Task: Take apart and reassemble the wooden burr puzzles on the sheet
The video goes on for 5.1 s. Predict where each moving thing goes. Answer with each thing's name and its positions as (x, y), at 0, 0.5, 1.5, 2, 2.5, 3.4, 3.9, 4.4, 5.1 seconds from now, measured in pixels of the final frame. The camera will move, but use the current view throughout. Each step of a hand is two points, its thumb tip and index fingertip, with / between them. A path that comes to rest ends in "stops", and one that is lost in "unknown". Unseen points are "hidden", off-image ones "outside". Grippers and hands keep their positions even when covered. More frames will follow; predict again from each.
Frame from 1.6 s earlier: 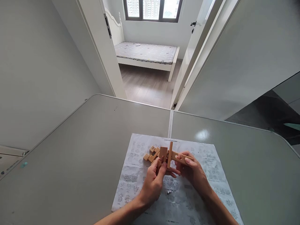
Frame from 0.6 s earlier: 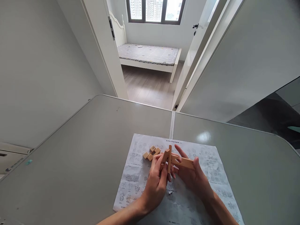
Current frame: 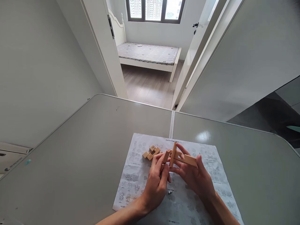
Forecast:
flat notched wooden slat: (165, 159) (163, 158) (163, 158) (163, 158) (162, 157) (163, 158) (158, 160) (158, 161) (161, 162)
cross of slotted wooden slats: (180, 157) (184, 160) (182, 163) (183, 160) (182, 157) (186, 157) (179, 165) (178, 164) (181, 167)
left hand: (168, 165)/(171, 153) (166, 162)/(171, 162) (168, 161)/(171, 163) (167, 161)/(170, 162) (166, 160)/(168, 162) (167, 161)/(168, 168) (167, 162)/(165, 167) (169, 162)/(167, 170) (171, 164)/(167, 169)
right hand: (199, 152)/(176, 144) (206, 163)/(179, 147) (205, 174)/(183, 153) (196, 167)/(182, 156) (193, 152)/(181, 154) (189, 157)/(181, 156) (182, 166)/(174, 165) (178, 166)/(174, 166) (184, 164)/(177, 168)

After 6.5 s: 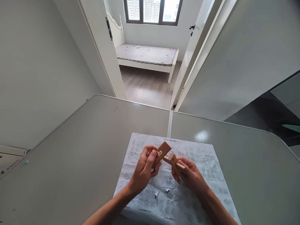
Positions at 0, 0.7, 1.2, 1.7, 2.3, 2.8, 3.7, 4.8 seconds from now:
flat notched wooden slat: (160, 153) (160, 159) (163, 175) (165, 181) (173, 162) (169, 161) (166, 161) (177, 155)
cross of slotted wooden slats: (175, 164) (171, 174) (167, 185) (169, 188) (176, 169) (172, 167) (170, 167) (179, 160)
left hand: (155, 150)/(157, 153) (159, 155)/(160, 158) (165, 162)/(172, 164) (167, 164)/(173, 166) (166, 165)/(173, 158) (175, 178)/(173, 154) (177, 183)/(171, 155) (164, 161)/(166, 165)
right hand: (178, 160)/(172, 167) (175, 168)/(170, 175) (172, 176)/(169, 186) (171, 177)/(169, 188) (177, 171)/(166, 163) (177, 169)/(169, 169) (174, 172)/(170, 168) (182, 163)/(181, 174)

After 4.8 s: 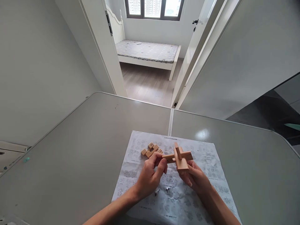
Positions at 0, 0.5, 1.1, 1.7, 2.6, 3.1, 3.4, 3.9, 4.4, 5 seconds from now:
flat notched wooden slat: (178, 153) (176, 156) (189, 150) (199, 143) stops
cross of slotted wooden slats: (180, 159) (177, 161) (189, 148) (200, 145) stops
notched wooden block: (147, 149) (147, 149) (147, 149) (147, 149) hidden hidden (156, 153) (155, 155) (153, 157) (151, 160)
notched wooden block: (152, 151) (152, 151) (152, 151) (152, 151) (155, 149) (161, 155) (160, 155) (159, 155) (159, 157) (156, 159)
notched wooden block: (159, 152) (159, 152) (159, 152) (159, 152) (158, 154) (164, 160) stops
left hand: (165, 159)/(166, 163) (166, 160)/(163, 166) (166, 160)/(171, 158) (170, 163)/(173, 169) (160, 157)/(157, 143) (166, 168)/(166, 146) (165, 177)/(165, 143) (160, 170)/(162, 144) (161, 171)/(165, 147) (162, 176)/(162, 145)
right hand: (183, 162)/(181, 173) (180, 166)/(176, 174) (187, 152)/(181, 154) (196, 146)/(193, 143) (181, 152)/(179, 155) (181, 151)/(178, 155) (176, 155)/(173, 159) (166, 168)/(166, 154) stops

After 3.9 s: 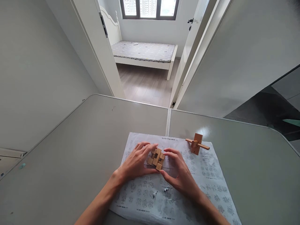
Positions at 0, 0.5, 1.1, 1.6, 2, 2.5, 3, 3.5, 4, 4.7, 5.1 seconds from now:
notched wooden block: (152, 157) (150, 159) (148, 162) (146, 158) (147, 152) (160, 165) (159, 167) (159, 164) (161, 160) stops
notched wooden block: (160, 162) (160, 162) (161, 161) (162, 161) (164, 159) (166, 162) (169, 166) (172, 170) stops
left hand: (158, 172)/(159, 146) (159, 173)/(162, 148) (160, 178)/(160, 147) (153, 172)/(150, 152) (157, 161)/(150, 144) (161, 168)/(164, 157) (168, 174)/(162, 159) (170, 177)/(162, 159) (166, 165)/(162, 151) (165, 165)/(163, 153) (165, 162)/(161, 168)
right hand: (163, 170)/(163, 155) (163, 169)/(161, 154) (164, 168)/(163, 155) (163, 169)/(162, 153) (166, 167)/(166, 149) (162, 180)/(164, 153) (164, 177)/(157, 158) (163, 172)/(162, 164) (166, 169)/(163, 164) (167, 170)/(164, 161) (166, 169)/(166, 159)

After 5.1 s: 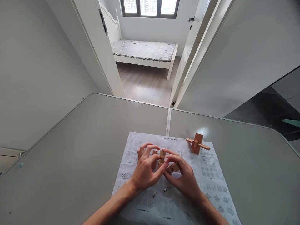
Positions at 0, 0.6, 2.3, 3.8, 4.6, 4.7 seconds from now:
notched wooden block: (161, 159) (155, 161) stops
notched wooden block: (155, 157) (148, 154) hidden (164, 158) (161, 160) (161, 159)
notched wooden block: (173, 168) (174, 166) (172, 152) (169, 154) (171, 159) (170, 159)
left hand: (165, 162)/(161, 168) (154, 154)/(153, 155) unknown
right hand: (166, 169)/(166, 159) (167, 163)/(165, 156) (172, 160)/(174, 146) (169, 166)/(171, 165) (167, 166)/(167, 168) (167, 166)/(168, 168)

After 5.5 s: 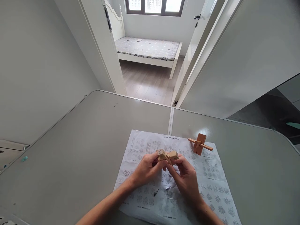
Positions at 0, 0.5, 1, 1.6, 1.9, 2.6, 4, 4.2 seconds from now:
notched wooden block: hidden hidden hidden (159, 163) (159, 164) (168, 158) (173, 166) (174, 166)
notched wooden block: (163, 156) (163, 154) (163, 154) (152, 149) (152, 147) (156, 148) (170, 157) (170, 157)
notched wooden block: (172, 156) (171, 154) (171, 151) (159, 147) (159, 153) (160, 159) (164, 163) (164, 163)
left hand: (166, 160)/(164, 167) (166, 157)/(163, 166) (165, 155)/(164, 165) (153, 145)/(156, 152) (153, 145)/(156, 149) (155, 148)/(156, 149) (172, 179)/(169, 151) (172, 175)/(170, 154)
right hand: (167, 164)/(171, 167) (166, 165)/(169, 166) (167, 164)/(169, 162) (159, 168)/(161, 154) (160, 168)/(157, 161) (170, 166)/(170, 161) (176, 167)/(165, 156) (177, 168)/(165, 159)

